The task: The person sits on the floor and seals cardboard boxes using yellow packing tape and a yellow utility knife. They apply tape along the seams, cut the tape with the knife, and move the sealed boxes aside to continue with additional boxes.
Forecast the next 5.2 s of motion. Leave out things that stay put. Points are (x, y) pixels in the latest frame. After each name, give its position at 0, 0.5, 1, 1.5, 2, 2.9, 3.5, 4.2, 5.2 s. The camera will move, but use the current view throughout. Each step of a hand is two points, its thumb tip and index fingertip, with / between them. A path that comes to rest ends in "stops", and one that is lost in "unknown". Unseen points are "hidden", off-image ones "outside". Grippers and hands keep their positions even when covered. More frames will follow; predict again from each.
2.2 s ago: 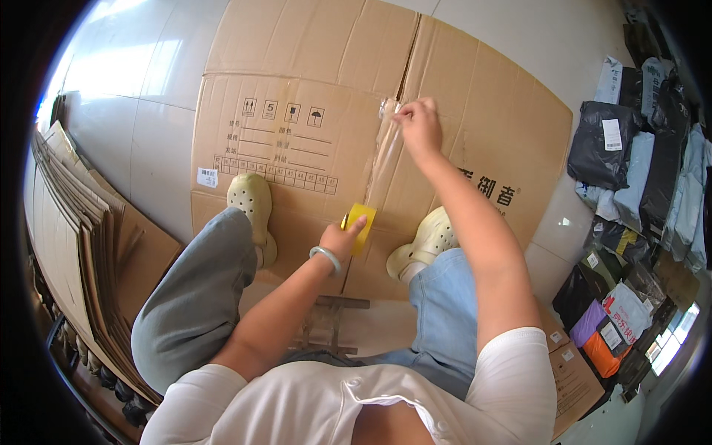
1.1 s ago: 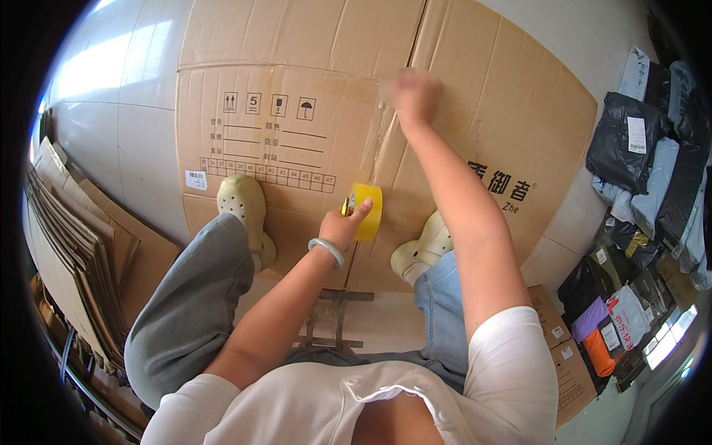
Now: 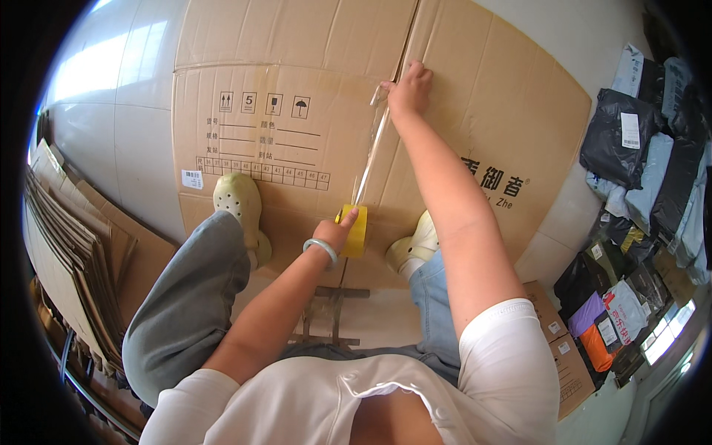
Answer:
yellow packing tape roll: (353, 230) (355, 227) (355, 228) (354, 227) (353, 227) (344, 258) (350, 252) (354, 239) (355, 242)
yellow utility knife: (338, 219) (343, 218) (345, 217) (344, 216) (341, 218) (339, 234) (338, 244) (342, 240) hidden
left hand: (360, 210)/(343, 238) (363, 214)/(343, 241) (365, 213)/(342, 242) (365, 215)/(340, 242) (368, 222)/(344, 238) (359, 245)/(338, 262) (360, 250)/(338, 261) (363, 244)/(348, 248) (365, 249)/(351, 250)
right hand: (387, 83)/(413, 64) (374, 84)/(413, 58) (368, 95)/(410, 55) (375, 95)/(408, 60) (379, 89)/(363, 102) (366, 124)/(354, 137) (357, 171)/(347, 184) (354, 190)/(345, 200) (353, 173)/(369, 144)

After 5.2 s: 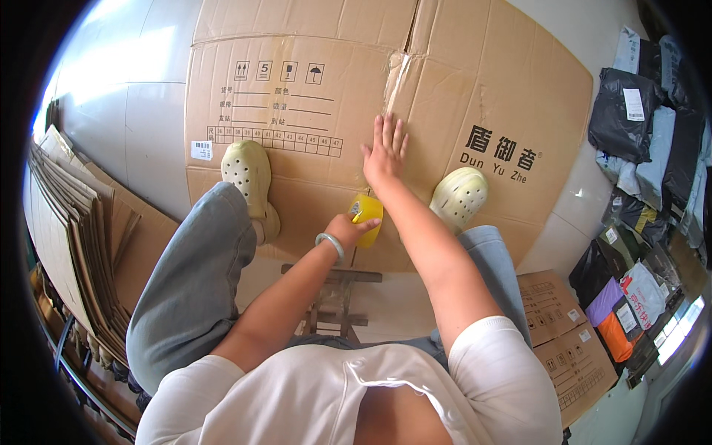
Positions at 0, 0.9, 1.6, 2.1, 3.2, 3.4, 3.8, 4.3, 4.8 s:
yellow packing tape roll: (367, 220) (362, 210) (352, 369) (352, 369) (368, 228) (365, 230) (365, 233) (367, 233) (352, 232)
yellow utility knife: hidden hidden (366, 373) (392, 357) (397, 195) (388, 193) (387, 191) (407, 195) (397, 173)
left hand: (379, 222)/(363, 226) (366, 213)/(344, 204) (343, 394)/(400, 335) (333, 223)/(347, 214) (376, 213)/(345, 188) (375, 204)/(358, 195) (375, 202)/(373, 202) (377, 199)/(377, 203) (371, 212)/(352, 188)
right hand: (365, 146)/(381, 116) (387, 173)/(401, 153) (367, 382)/(349, 367) (408, 373)/(407, 361) (407, 202)/(415, 202) (400, 200)/(407, 201) (403, 199)/(404, 200) (422, 202)/(425, 203) (404, 185)/(411, 188)

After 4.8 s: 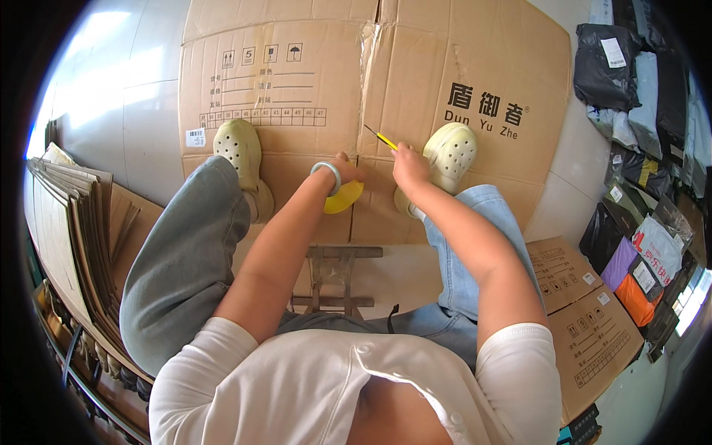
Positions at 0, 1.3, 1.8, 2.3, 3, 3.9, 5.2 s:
yellow packing tape roll: (343, 195) outside outside (141, 391) outside outside (302, 14)
yellow utility knife: (385, 140) (465, 180) (395, 375) (519, 74) (403, 45) (436, 53) (340, 51)
left hand: (362, 180)/(343, 162) (365, 303)/(362, 247) (370, 415)/(363, 354) (260, 141)/(257, 123) (326, 19)/(299, 27) (328, 22)/(303, 32) (324, 35)/(317, 37)
right hand: (393, 151)/(400, 153) (428, 214)/(429, 189) (384, 388)/(422, 364) (486, 76)/(490, 87) (397, 43)/(405, 48) (416, 43)/(419, 54) (339, 60)/(344, 65)

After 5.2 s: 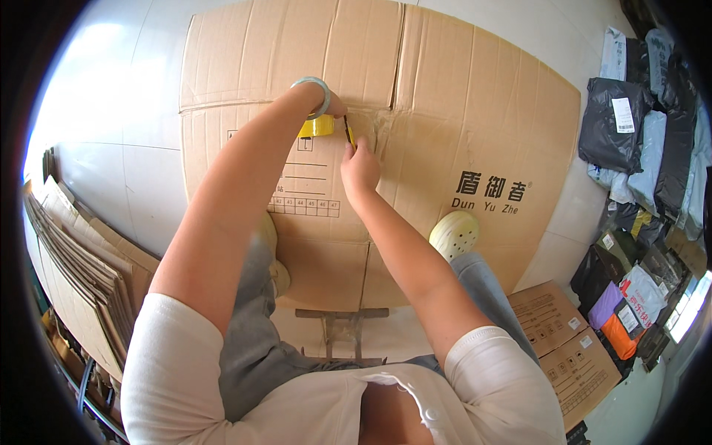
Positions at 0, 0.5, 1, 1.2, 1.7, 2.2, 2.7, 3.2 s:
yellow packing tape roll: (315, 125) (311, 125) (300, 158) (306, 177) (339, 196) (307, 181) (325, 181) (325, 179)
yellow utility knife: (350, 133) (367, 156) (382, 139) (373, 142) (396, 166) (424, 171) (429, 170) (418, 181)
left hand: (334, 117)/(326, 112) (329, 127)/(324, 122) (330, 152)/(331, 138) (334, 176)/(335, 158) (347, 219)/(334, 188) (328, 191)/(298, 177) (346, 188)/(314, 176) (348, 186)/(317, 174)
right hand: (350, 145)/(355, 149) (362, 168)/(368, 168) (364, 143)/(367, 144) (353, 153)/(357, 156) (383, 175)/(388, 181) (409, 174)/(412, 182) (412, 171)/(421, 179) (419, 166)/(405, 167)

